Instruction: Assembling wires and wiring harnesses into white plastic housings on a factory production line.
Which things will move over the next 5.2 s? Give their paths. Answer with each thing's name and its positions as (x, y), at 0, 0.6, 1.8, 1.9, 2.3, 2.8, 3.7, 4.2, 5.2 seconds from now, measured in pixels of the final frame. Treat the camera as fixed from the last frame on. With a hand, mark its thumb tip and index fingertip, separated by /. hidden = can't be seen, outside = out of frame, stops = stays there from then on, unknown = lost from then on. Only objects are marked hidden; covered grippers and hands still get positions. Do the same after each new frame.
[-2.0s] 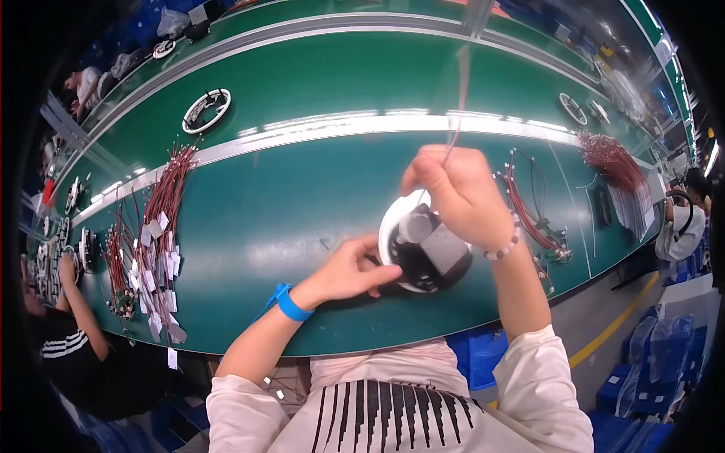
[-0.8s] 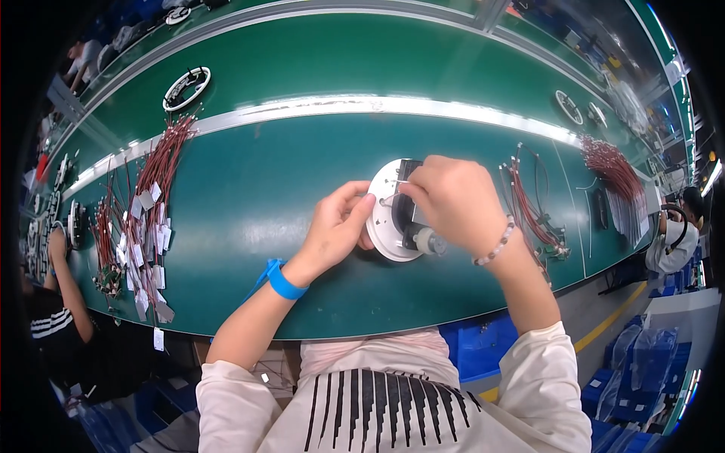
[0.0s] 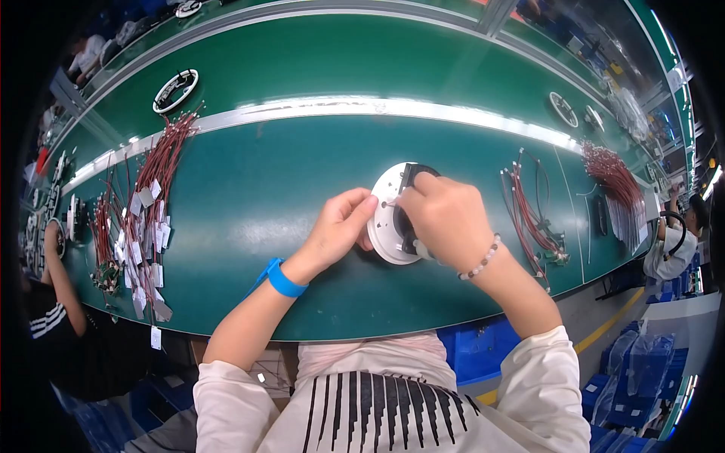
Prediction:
white round housing with motor and leads: (402, 213) (395, 223) (400, 221) (412, 222) (430, 206) (423, 218) (417, 218) (417, 223) (427, 220)
red wire with white tag: hidden hidden hidden hidden hidden hidden (156, 193) (112, 149) (293, 179)
left hand: (375, 197)/(384, 204) (374, 198)/(384, 212) (381, 218)/(390, 213) (381, 217)/(389, 212) (347, 163)/(349, 162) (319, 145)/(322, 147) (143, 192)/(141, 191) (100, 157)/(111, 127) (291, 170)/(304, 169)
right hand: (408, 207)/(413, 206) (400, 199)/(398, 196) (404, 218)/(404, 214) (403, 188)/(403, 188) (411, 157)/(414, 167) (421, 168)/(420, 187) (444, 166)/(432, 182) (439, 173)/(427, 182) (536, 240)/(538, 239)

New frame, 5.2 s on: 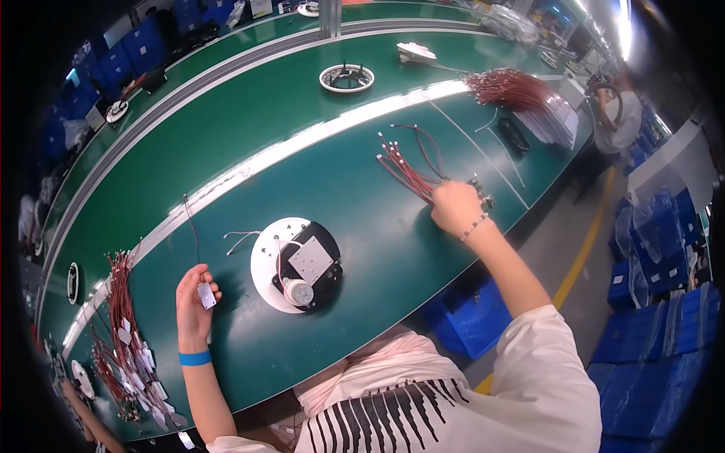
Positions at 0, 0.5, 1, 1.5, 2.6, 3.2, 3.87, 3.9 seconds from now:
red wire with white tag: (202, 277) (198, 280) (199, 279) (257, 292) (312, 315) (327, 224) (287, 224) (287, 224)
red wire with small green circuit board: (435, 189) (465, 172) (459, 163) (352, 267) (332, 322) (312, 224) (270, 226) (270, 226)
left hand: (196, 272)/(206, 266) (192, 274)/(201, 265) (193, 271)/(201, 262) (257, 301)/(262, 284) (272, 277)/(294, 289) (253, 231)/(274, 228) stops
right hand: (444, 206)/(445, 205) (468, 159)/(464, 163) (458, 160)/(456, 159) (352, 234)/(336, 253) (345, 324)/(328, 324) (317, 236)/(325, 230) (290, 236)/(299, 229) (287, 237)/(296, 230)

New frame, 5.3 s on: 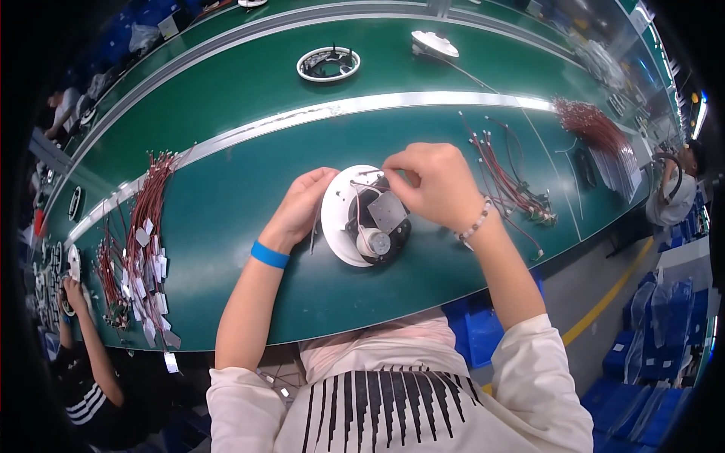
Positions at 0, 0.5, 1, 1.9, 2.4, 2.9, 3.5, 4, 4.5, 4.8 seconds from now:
white round housing with motor and leads: (365, 216) (366, 214) (370, 216) (378, 220) (383, 238) (130, 165) (160, 82) (113, 183) (122, 214) (122, 214)
red wire with white tag: (383, 171) (375, 178) (360, 182) (389, 184) (400, 195) hidden hidden hidden hidden hidden
red wire with small green circuit board: (387, 172) (380, 182) (362, 186) (369, 182) (381, 196) hidden hidden hidden hidden hidden
left hand: (334, 171)/(345, 177) (341, 173)/(355, 174) (340, 176)/(352, 172) (237, 155)/(229, 145) (367, 194)/(365, 207) (158, 160)/(155, 168) (177, 73)/(168, 80) (114, 202)/(111, 204) (211, 119)/(215, 98) (356, 89)/(373, 76)
right hand: (397, 171)/(392, 168) (384, 179)/(385, 176) (368, 187)/(373, 185) (378, 173)/(369, 175) (385, 182)/(381, 186) (389, 165)/(383, 175) (402, 163)/(396, 173) (402, 162)/(396, 172) (396, 168)/(389, 177) (386, 175)/(381, 183)

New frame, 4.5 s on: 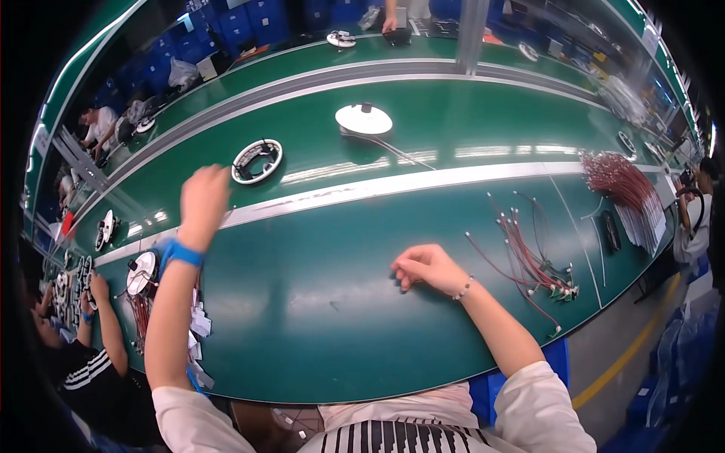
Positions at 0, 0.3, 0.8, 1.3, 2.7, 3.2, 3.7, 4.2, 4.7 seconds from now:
white round housing with motor and leads: (364, 120) (364, 120) (366, 115) (358, 280) (377, 309) (366, 314) (354, 324) (348, 319) (354, 316)
left hand: (226, 195)/(229, 174) (370, 166)/(388, 152) (347, 116)/(352, 115) (365, 143)/(375, 134) (363, 294)/(365, 273) (351, 294)/(334, 264) (313, 286)/(324, 295) (322, 282)/(330, 268) (335, 286)/(344, 287)
right hand: (403, 262)/(396, 269) (393, 268)/(388, 275) (389, 269)/(383, 275) (433, 217)/(426, 187) (390, 265)/(391, 258) (380, 277)/(381, 275) (355, 284)/(359, 291) (359, 293)/(359, 293) (366, 298)/(355, 292)

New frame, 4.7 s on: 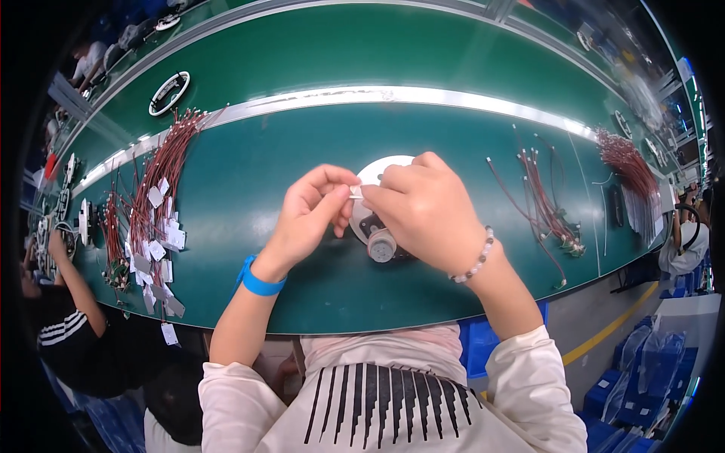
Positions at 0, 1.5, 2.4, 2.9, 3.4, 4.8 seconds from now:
left hand: (348, 184)/(358, 189) (367, 200)/(368, 183) (359, 187)/(370, 183) (362, 187)/(368, 190) (293, 148)/(302, 157) (145, 209)/(136, 209)
right hand: (386, 203)/(373, 194) (416, 180)/(422, 184) (387, 181)/(386, 176) (445, 140)/(383, 156) (409, 158)/(398, 187) (396, 181)/(396, 188)

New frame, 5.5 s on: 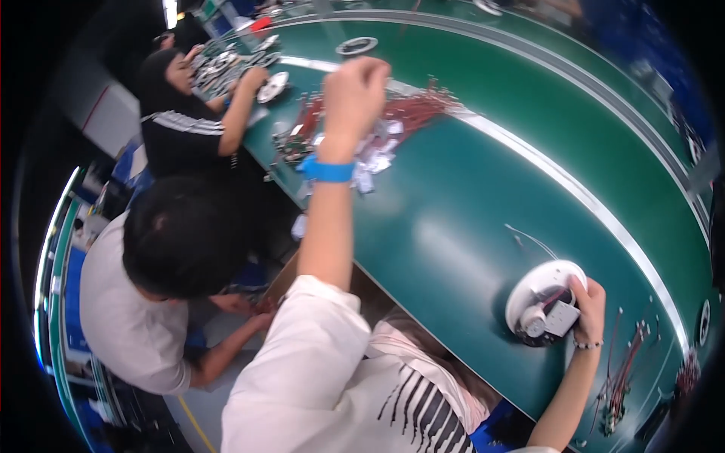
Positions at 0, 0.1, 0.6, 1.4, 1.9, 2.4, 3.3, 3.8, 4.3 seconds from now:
white round housing with motor and leads: (546, 302) (547, 300) (570, 300) (570, 300) (570, 300) (570, 300) (546, 301) (538, 304) (541, 306)
red wire with white tag: (372, 77) (404, 57) (501, 179) (498, 185) (555, 397) (588, 361) (601, 317) (574, 287) (586, 287)
red wire with small green circuit board: hidden hidden hidden (662, 385) (553, 366) (570, 355) (602, 306) (575, 293) (581, 289)
left hand: (388, 68)/(386, 65) (409, 64)/(414, 66) (504, 174)/(510, 180) (502, 170)/(509, 182) (560, 337)/(561, 346) (553, 341)/(553, 343) (566, 247)/(570, 266) (559, 247)/(560, 273) (552, 269)/(557, 273)
right hand: (572, 279)/(566, 283) (569, 278)/(563, 285) (612, 323)/(616, 322) (658, 382)/(661, 382) (539, 348)/(549, 337) (584, 360)/(596, 339) (594, 303)/(595, 300) (573, 288)/(575, 287) (592, 288)/(595, 277)

